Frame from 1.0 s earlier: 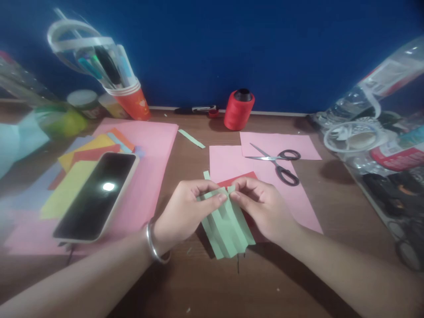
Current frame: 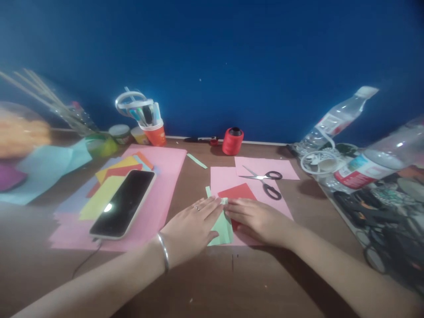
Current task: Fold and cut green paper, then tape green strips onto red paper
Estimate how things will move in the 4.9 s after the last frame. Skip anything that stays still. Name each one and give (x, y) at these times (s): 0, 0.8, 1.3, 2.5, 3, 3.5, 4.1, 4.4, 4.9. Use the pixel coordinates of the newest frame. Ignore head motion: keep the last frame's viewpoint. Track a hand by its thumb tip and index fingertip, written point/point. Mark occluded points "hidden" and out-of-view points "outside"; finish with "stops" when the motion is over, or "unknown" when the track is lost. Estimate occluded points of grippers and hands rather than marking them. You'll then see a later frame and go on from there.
creased green paper sheet: (219, 223) (220, 223) (220, 223) (218, 219) (218, 219) (218, 219) (219, 219) (219, 219) (218, 215)
left hand: (216, 231)/(225, 208) (211, 233)/(223, 209) (214, 235)/(223, 210) (207, 229)/(225, 210) (210, 232)/(224, 211) (211, 232)/(224, 211) (212, 233)/(224, 211) (212, 232)/(225, 211) (209, 227)/(224, 209)

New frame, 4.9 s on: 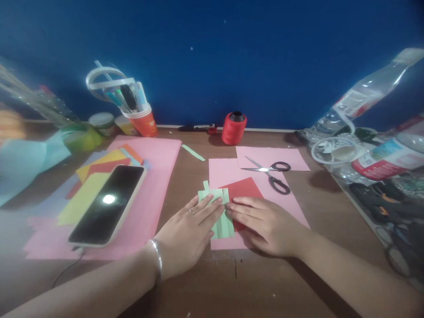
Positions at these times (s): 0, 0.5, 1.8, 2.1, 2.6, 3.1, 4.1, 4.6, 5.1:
creased green paper sheet: (217, 215) (217, 214) (217, 215) (217, 214) (217, 215) (218, 214) (219, 287) (209, 288) (213, 299)
narrow green paper strip: hidden hidden hidden hidden hidden hidden (244, 296) (232, 296) (237, 310)
right hand: (246, 230)/(228, 213) (246, 228)/(227, 212) (246, 228)/(227, 212) (245, 228)/(226, 212) (245, 228)/(226, 212) (243, 229)/(229, 215) (228, 239)/(231, 244) (223, 243)/(229, 243) (225, 250)/(233, 250)

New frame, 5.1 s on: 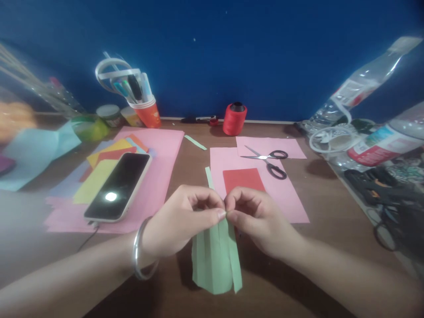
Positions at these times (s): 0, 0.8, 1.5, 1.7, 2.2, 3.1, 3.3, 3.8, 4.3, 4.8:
creased green paper sheet: (214, 253) (220, 215) stops
narrow green paper strip: (235, 260) (235, 215) (233, 215) (233, 215) (235, 216) stops
left hand: (223, 213)/(223, 222) (220, 210)/(225, 199) (216, 210)/(229, 196) (216, 209)/(229, 196) (217, 210)/(229, 195) (221, 212)/(230, 195) stops
right hand: (225, 216)/(232, 216) (235, 188)/(231, 188) (246, 205)/(231, 198) (246, 207)/(231, 198) (245, 205)/(231, 198) (244, 207)/(232, 200) (244, 207)/(231, 200) (244, 206)/(233, 201) (247, 205)/(232, 197) (246, 206)/(231, 195)

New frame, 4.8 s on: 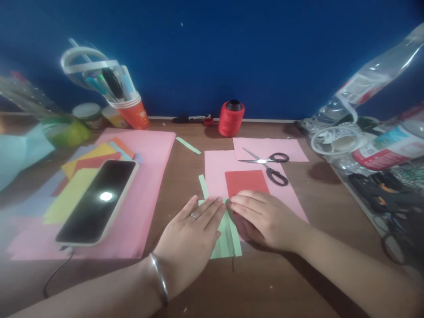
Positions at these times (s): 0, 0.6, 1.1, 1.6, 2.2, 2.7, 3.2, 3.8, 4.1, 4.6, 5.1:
left hand: (219, 229)/(227, 206) (220, 229)/(228, 207) (220, 228)/(228, 207) (218, 228)/(227, 207) (220, 229)/(227, 208) (218, 228)/(228, 209) (219, 232)/(228, 211) (219, 232)/(229, 211) (220, 232)/(229, 212) (218, 235)/(229, 219) (220, 236)/(229, 220)
right hand: (245, 219)/(229, 207) (245, 218)/(229, 207) (245, 219)/(229, 208) (245, 219)/(230, 210) (245, 219)/(230, 210) (247, 219)/(231, 210) (245, 218)/(231, 212) (245, 219)/(232, 212) (247, 222)/(232, 215) stops

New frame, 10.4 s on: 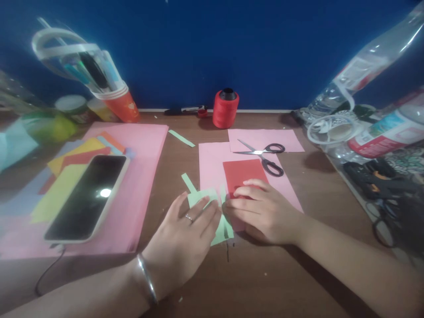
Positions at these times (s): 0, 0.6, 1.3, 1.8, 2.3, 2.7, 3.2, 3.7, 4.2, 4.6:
left hand: (208, 230)/(224, 211) (208, 230)/(223, 214) (208, 229)/(223, 213) (208, 229)/(225, 212) (207, 229)/(224, 212) (207, 229)/(223, 213) (206, 231)/(224, 216) (205, 230)/(225, 215) (211, 229)/(221, 214) (219, 251)/(225, 218)
right hand: (242, 218)/(231, 215) (241, 219)/(229, 214) (242, 219)/(229, 213) (242, 217)/(228, 211) (243, 219)/(229, 214) (242, 219)/(231, 216) (242, 219)/(232, 215) (242, 219)/(232, 215) (247, 227)/(244, 224) (237, 230)/(241, 226)

